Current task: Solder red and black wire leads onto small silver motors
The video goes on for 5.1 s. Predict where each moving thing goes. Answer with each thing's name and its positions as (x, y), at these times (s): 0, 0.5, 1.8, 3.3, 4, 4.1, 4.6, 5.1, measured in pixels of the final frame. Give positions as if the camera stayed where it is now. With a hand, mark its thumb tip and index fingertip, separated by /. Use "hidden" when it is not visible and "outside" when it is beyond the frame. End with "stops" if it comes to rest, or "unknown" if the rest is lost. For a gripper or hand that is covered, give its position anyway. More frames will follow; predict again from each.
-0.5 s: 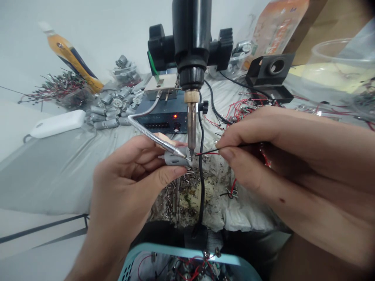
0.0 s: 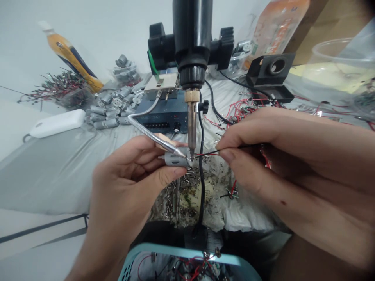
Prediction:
small silver motor: (176, 158) (176, 158) (176, 160) (179, 165) (181, 166) (179, 167) (198, 263) hidden
red and black wire lead: (216, 152) (215, 153) (215, 153) (213, 159) (216, 161) (216, 164) hidden outside
left hand: (189, 166)/(181, 142) (190, 166)/(182, 143) (189, 167)/(182, 143) (187, 173)/(179, 156) (187, 172)/(181, 154) (186, 174)/(183, 156) (192, 271)/(194, 240) (149, 196)/(151, 174)
right hand: (226, 150)/(218, 160) (227, 153)/(219, 163) (231, 143)/(219, 163) (226, 154)/(220, 165) (229, 153)/(222, 168) (232, 161)/(223, 172) unknown

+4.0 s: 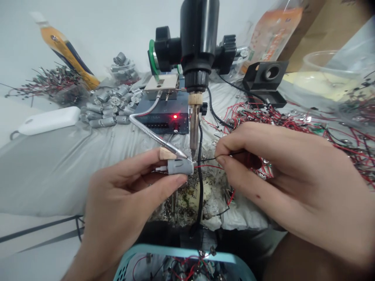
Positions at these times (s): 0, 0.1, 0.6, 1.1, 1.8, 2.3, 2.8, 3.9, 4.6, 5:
small silver motor: (180, 166) (179, 167) (199, 260) hidden hidden hidden hidden hidden hidden hidden
red and black wire lead: (214, 162) (215, 164) hidden outside hidden hidden hidden hidden hidden hidden
light blue plastic basket of wired motors: (185, 267) (185, 267) (185, 267) (185, 267) (185, 267) outside outside outside outside outside
left hand: (186, 172)/(181, 154) (186, 174)/(182, 156) (192, 268)/(194, 238) (147, 196)/(150, 174) outside/(136, 240) (130, 255)/(145, 236) (153, 205)/(157, 203) (166, 278)/(178, 266) outside outside
right hand: (228, 154)/(221, 168) (230, 162)/(221, 173) unknown

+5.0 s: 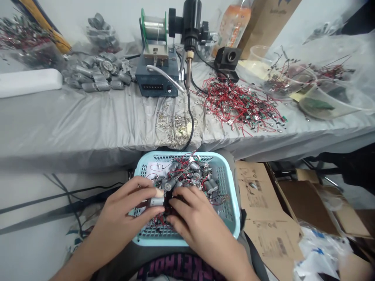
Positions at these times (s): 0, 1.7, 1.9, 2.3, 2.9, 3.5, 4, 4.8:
small silver motor with red and black leads: (157, 201) (119, 230) hidden (146, 177) (155, 176) (135, 182) (130, 193) (124, 204)
right hand: (168, 215)/(168, 209) (157, 237)/(140, 253) unknown

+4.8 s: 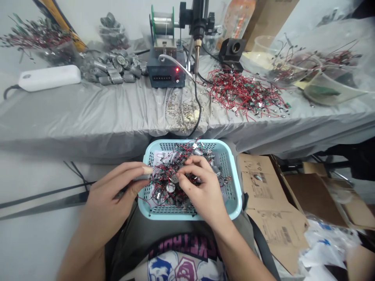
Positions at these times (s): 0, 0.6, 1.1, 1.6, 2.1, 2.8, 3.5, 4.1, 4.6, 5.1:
small silver motor with red and black leads: (142, 176) (145, 180) (149, 178) (146, 175) (148, 176) (155, 179) (158, 179) (163, 183) (158, 182) (162, 192)
left hand: (144, 176)/(151, 176) (143, 178)/(153, 179) (140, 186)/(167, 179) (138, 185)/(164, 180) (137, 185)/(162, 181) (157, 179)/(163, 178) (159, 180)/(165, 173) (165, 185)/(169, 181) (158, 183)/(165, 177) (160, 192)/(168, 186)
right hand: (179, 172)/(176, 176) (183, 170)/(179, 173) (180, 171)/(177, 174) (182, 173)/(177, 173) (184, 172)/(178, 172) (185, 175)/(175, 169) (194, 177)/(194, 178) (199, 174)/(196, 167) (186, 185)/(183, 189) (197, 189)/(191, 185)

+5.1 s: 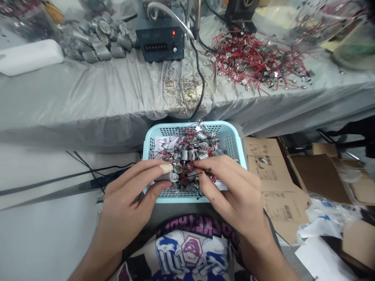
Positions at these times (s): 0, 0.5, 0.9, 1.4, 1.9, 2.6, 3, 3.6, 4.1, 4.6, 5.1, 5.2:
small silver motor with red and black leads: (164, 177) (167, 185) (172, 178) (170, 178) (160, 194) (167, 209) (167, 207) (167, 205) (167, 204) (169, 202) stops
left hand: (163, 176)/(170, 170) (166, 185)/(175, 180) (168, 178)/(180, 173) (163, 178)/(175, 174) (152, 193)/(171, 189) (151, 199)/(177, 203) (159, 199)/(177, 201) (159, 199)/(174, 204) (161, 196)/(178, 198) (164, 196)/(179, 199) stops
right hand: (202, 173)/(195, 169) (208, 189)/(195, 182) (195, 176)/(187, 171) (210, 188)/(198, 170) (196, 173)/(188, 166) (186, 173)/(182, 173) (200, 175)/(193, 177) (189, 187)/(189, 183) (192, 182)/(203, 194) (195, 179)/(210, 193) (190, 177)/(194, 186) (188, 174)/(195, 184)

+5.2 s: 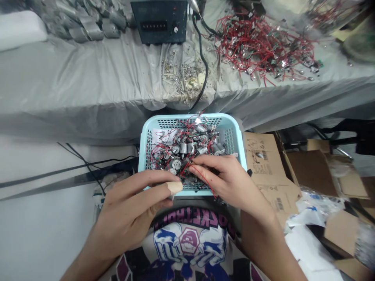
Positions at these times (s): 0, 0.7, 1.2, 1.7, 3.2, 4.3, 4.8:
small silver motor with red and black leads: (168, 194) (167, 193) (168, 193) (166, 193) hidden hidden (160, 190)
left hand: (164, 189)/(179, 190) (164, 188)/(177, 191) (173, 194)/(183, 187) (163, 186)/(176, 188) (179, 185)/(182, 181) (178, 183)/(179, 182) (166, 181)/(169, 183)
right hand: (188, 167)/(194, 177) (183, 167)/(200, 181) (186, 161)/(195, 175) (183, 183)/(180, 183) (185, 166)/(197, 180) (180, 166)/(187, 183) (180, 170)/(179, 176)

